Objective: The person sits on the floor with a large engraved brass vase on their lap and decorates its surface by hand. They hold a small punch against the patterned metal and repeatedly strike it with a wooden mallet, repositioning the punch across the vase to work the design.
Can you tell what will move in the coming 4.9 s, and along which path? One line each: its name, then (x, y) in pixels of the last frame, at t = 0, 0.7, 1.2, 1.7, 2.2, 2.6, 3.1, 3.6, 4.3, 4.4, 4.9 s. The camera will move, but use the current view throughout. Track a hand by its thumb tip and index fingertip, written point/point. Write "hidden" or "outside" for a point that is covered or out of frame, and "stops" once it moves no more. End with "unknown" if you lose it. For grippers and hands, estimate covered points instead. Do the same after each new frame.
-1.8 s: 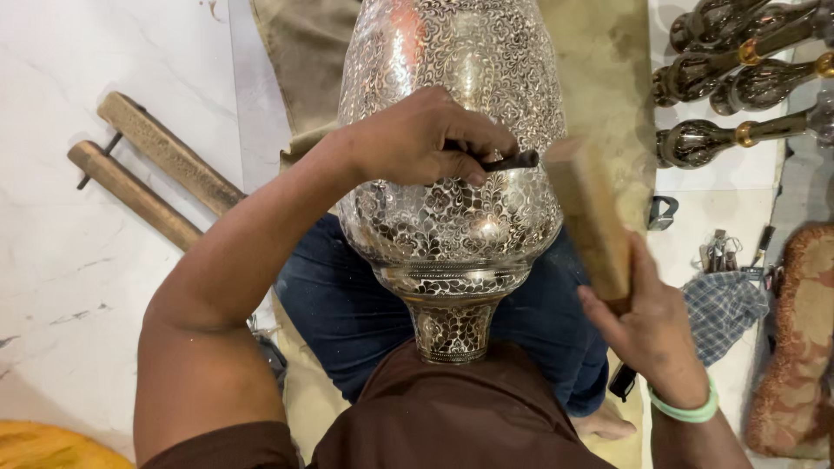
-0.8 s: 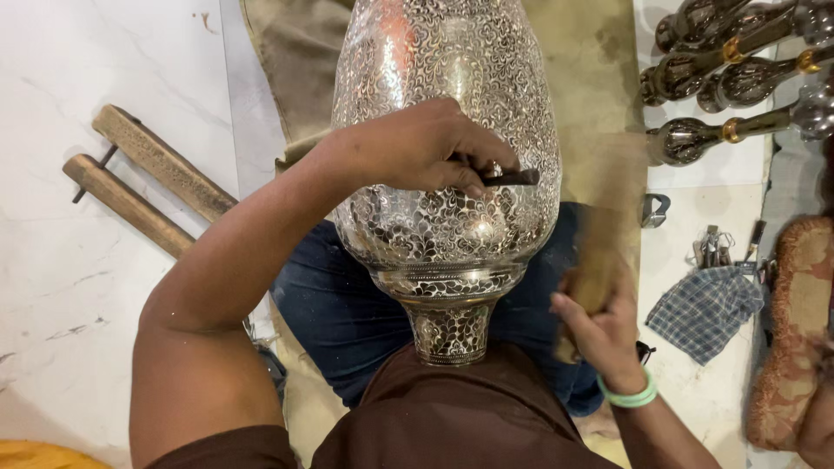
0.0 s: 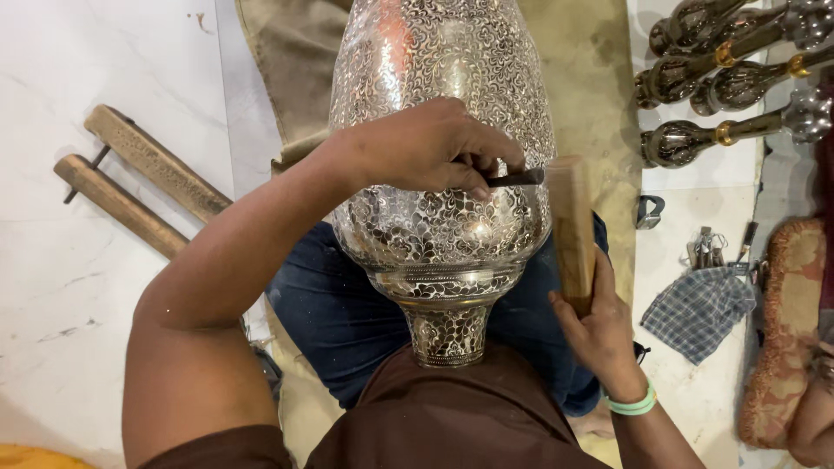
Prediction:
small dark metal punch: (517, 179) (517, 181) (517, 179) (517, 181) (517, 183) (515, 186) (465, 107) (432, 158) (431, 150) (433, 150) (437, 157)
wooden stick mallet: (573, 237) (690, 253) (605, 234) (682, 268) (595, 243) (614, 253) (630, 250) (603, 140) (524, 41) (540, 84) (535, 102)
left hand: (487, 200)/(521, 170) (490, 202)/(520, 172) (489, 200)/(520, 170) (489, 200)/(520, 173) (489, 199)/(519, 177) (488, 201)/(519, 181) (454, 153)/(455, 109) (455, 178)/(430, 150) (455, 171)/(428, 139) stops
right hand: (555, 298)/(593, 245) (577, 289)/(614, 256) (583, 294)/(621, 261) (575, 301)/(599, 280) (576, 304)/(616, 272) (575, 305)/(614, 272) (575, 288)/(614, 264) (585, 199)/(620, 156) (550, 108)/(509, 8) (570, 106)/(516, 19) (579, 104)/(512, 50)

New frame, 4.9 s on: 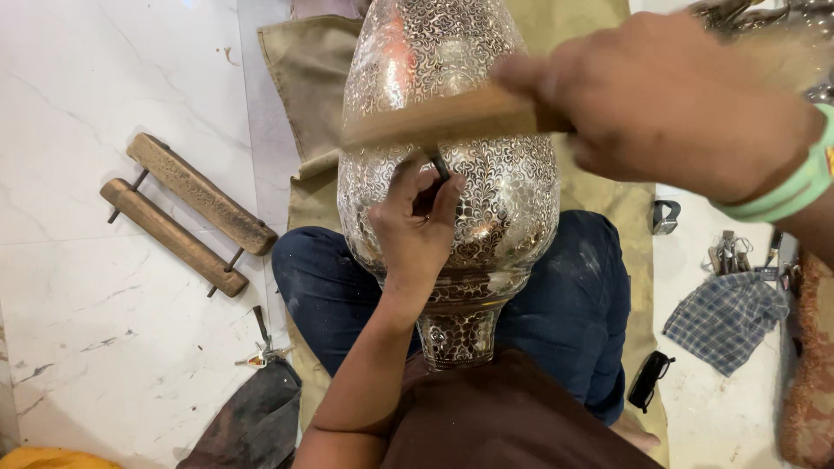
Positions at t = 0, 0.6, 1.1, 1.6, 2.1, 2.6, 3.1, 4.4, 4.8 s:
wooden stick mallet: (528, 108) (539, 97) (560, 106) (555, 72) (572, 89) (585, 54) (597, 74) (515, 94) (515, 94)
left hand: (458, 177)/(431, 148) (460, 179)/(435, 149) (459, 179)/(439, 152) (461, 178)/(440, 146) (461, 177)/(441, 145) (454, 170)/(430, 147) (455, 177)/(431, 153) (463, 186)/(443, 158) (464, 187)/(446, 158)
right hand: (570, 108)/(502, 61) (577, 111)/(516, 42) (624, 118)/(566, 60) (631, 118)/(574, 41) (642, 124)/(586, 46) (629, 75)/outside (625, 92)/(557, 36) (581, 121)/(518, 68) (587, 129)/(528, 73)

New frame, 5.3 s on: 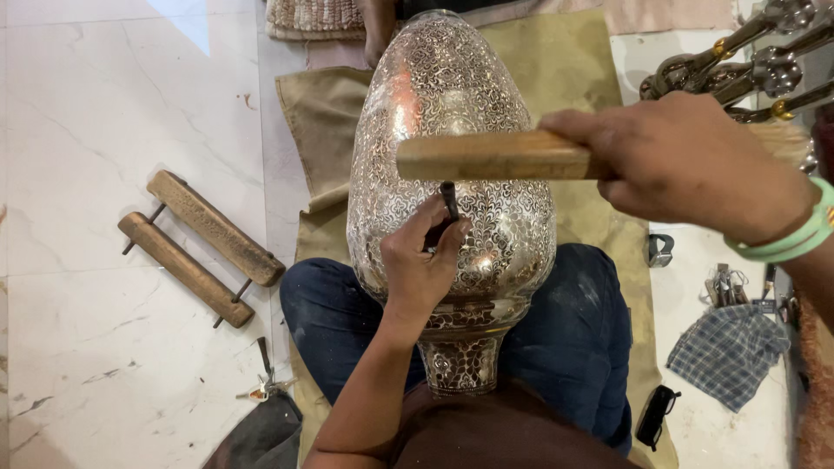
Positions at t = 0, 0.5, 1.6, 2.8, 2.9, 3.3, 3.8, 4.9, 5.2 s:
wooden stick mallet: (567, 154) (566, 151) (510, 87) (617, 164) (618, 215) (567, 162) (516, 151) (521, 142) (550, 165)
right hand: (599, 172)/(550, 118) (619, 180)/(567, 118) (574, 157)/(525, 87) (587, 233)/(607, 198) (569, 255)/(591, 238) (589, 227)/(599, 183) (580, 178)/(528, 115) (601, 183)/(541, 122) (592, 190)/(539, 119)

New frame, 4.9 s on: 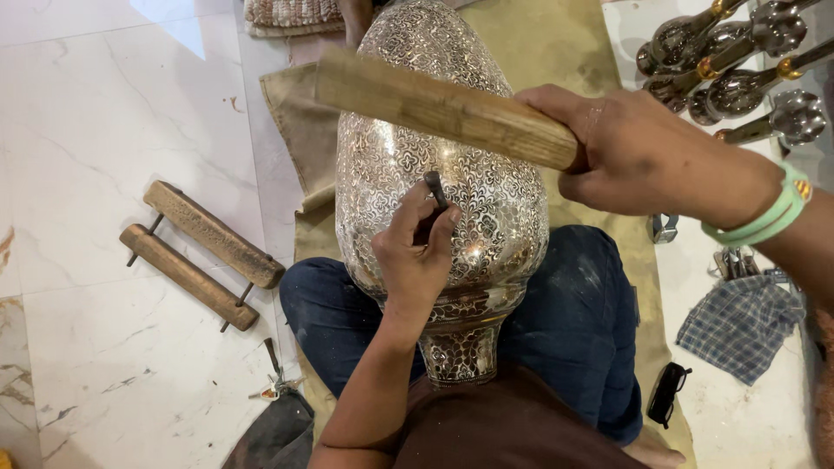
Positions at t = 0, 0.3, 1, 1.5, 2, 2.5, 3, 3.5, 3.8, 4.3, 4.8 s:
small dark metal punch: (437, 190) (439, 193) (442, 195) (444, 189) (438, 194) (447, 191) (493, 203) (508, 222) (507, 234) (433, 182) (325, 191)
wooden stick mallet: (502, 126) (533, 149) (540, 154) (519, 130) (521, 76) (541, 132) (651, 246) (681, 309) (601, 312) (594, 251) (560, 269)
left hand: (455, 210)/(433, 181) (457, 209)/(434, 180) (455, 209)/(435, 181) (459, 210)/(441, 183) (455, 212)/(436, 186) (462, 212)/(442, 185) (479, 226)/(494, 198) (485, 236)/(516, 215) (482, 237)/(515, 226) (439, 217)/(434, 187) (338, 181)/(341, 170)
right hand: (587, 163)/(521, 105) (578, 171)/(518, 102) (589, 167)/(533, 105) (597, 162)/(536, 113) (594, 154)/(550, 72) (614, 166)/(554, 93) (581, 291)/(614, 266) (554, 320)/(590, 304) (559, 313)/(590, 293) (565, 300)/(597, 266) (532, 214)/(539, 199)

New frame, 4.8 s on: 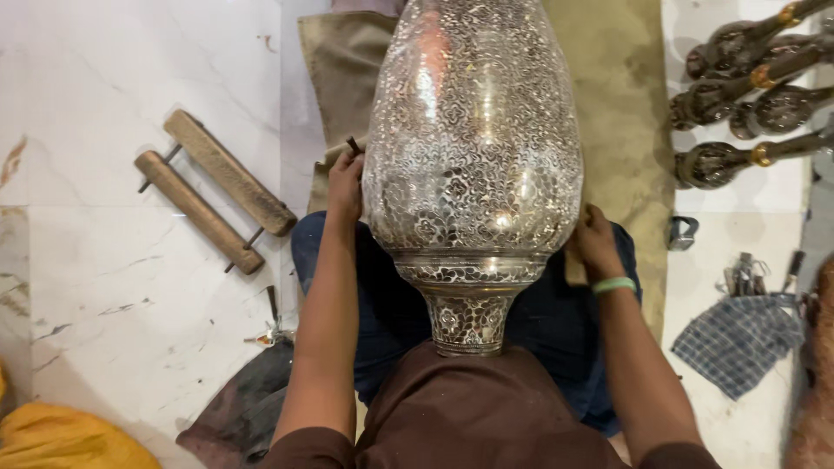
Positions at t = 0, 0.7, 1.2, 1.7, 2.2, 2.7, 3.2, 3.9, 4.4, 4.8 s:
large engraved metal vase: (472, 163) (476, 161) (471, 168) (467, 171) (450, 166) (455, 169) (451, 160) (461, 174) stops
small dark metal punch: (353, 146) hidden hidden hidden hidden hidden hidden hidden hidden (319, 235)
left hand: (368, 137)/(372, 126) (426, 117)/(445, 112) (395, 122)/(416, 116) (384, 113)/(407, 104) (370, 125)/(394, 114) (385, 128)/(410, 123) (351, 87)/(392, 78) (368, 95)/(399, 87) (347, 138)/(355, 127) (338, 240)/(321, 220)
right hand: (559, 201)/(566, 188) (598, 132)/(569, 114) (592, 140)/(550, 128) (581, 157)/(537, 149) (564, 148)/(519, 144) (552, 95)/(504, 96) (556, 106)/(514, 97) (556, 103)/(512, 98) (550, 150)/(548, 147) (489, 165)/(489, 156)

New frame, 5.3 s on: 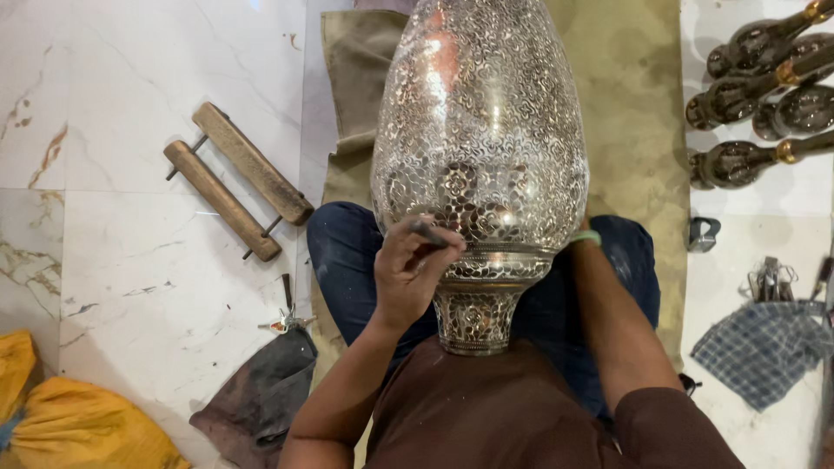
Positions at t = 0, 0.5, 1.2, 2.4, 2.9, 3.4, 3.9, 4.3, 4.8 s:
small dark metal punch: (431, 234) (446, 242) hidden (452, 243) (455, 242) (460, 237) (467, 233) hidden hidden
wooden stick mallet: hidden (720, 171) (597, 263) (588, 292) (599, 282) (645, 299) (662, 209) (577, 271) (579, 269)
left hand: (448, 251)/(428, 219) (468, 238)/(447, 227) (453, 254)/(433, 231) (474, 254)/(450, 229) (469, 260)/(437, 245) (460, 246)/(448, 228) (474, 235)/(465, 225) (465, 232)/(464, 230) (459, 238)/(459, 229)
right hand: (526, 174)/(542, 155) (630, 243)/(680, 220) (636, 284)/(602, 216) (638, 298)/(597, 227) (637, 296)/(587, 227) (628, 294)/(632, 199) (612, 279)/(643, 193) (617, 314)/(610, 237) (629, 317)/(611, 235)

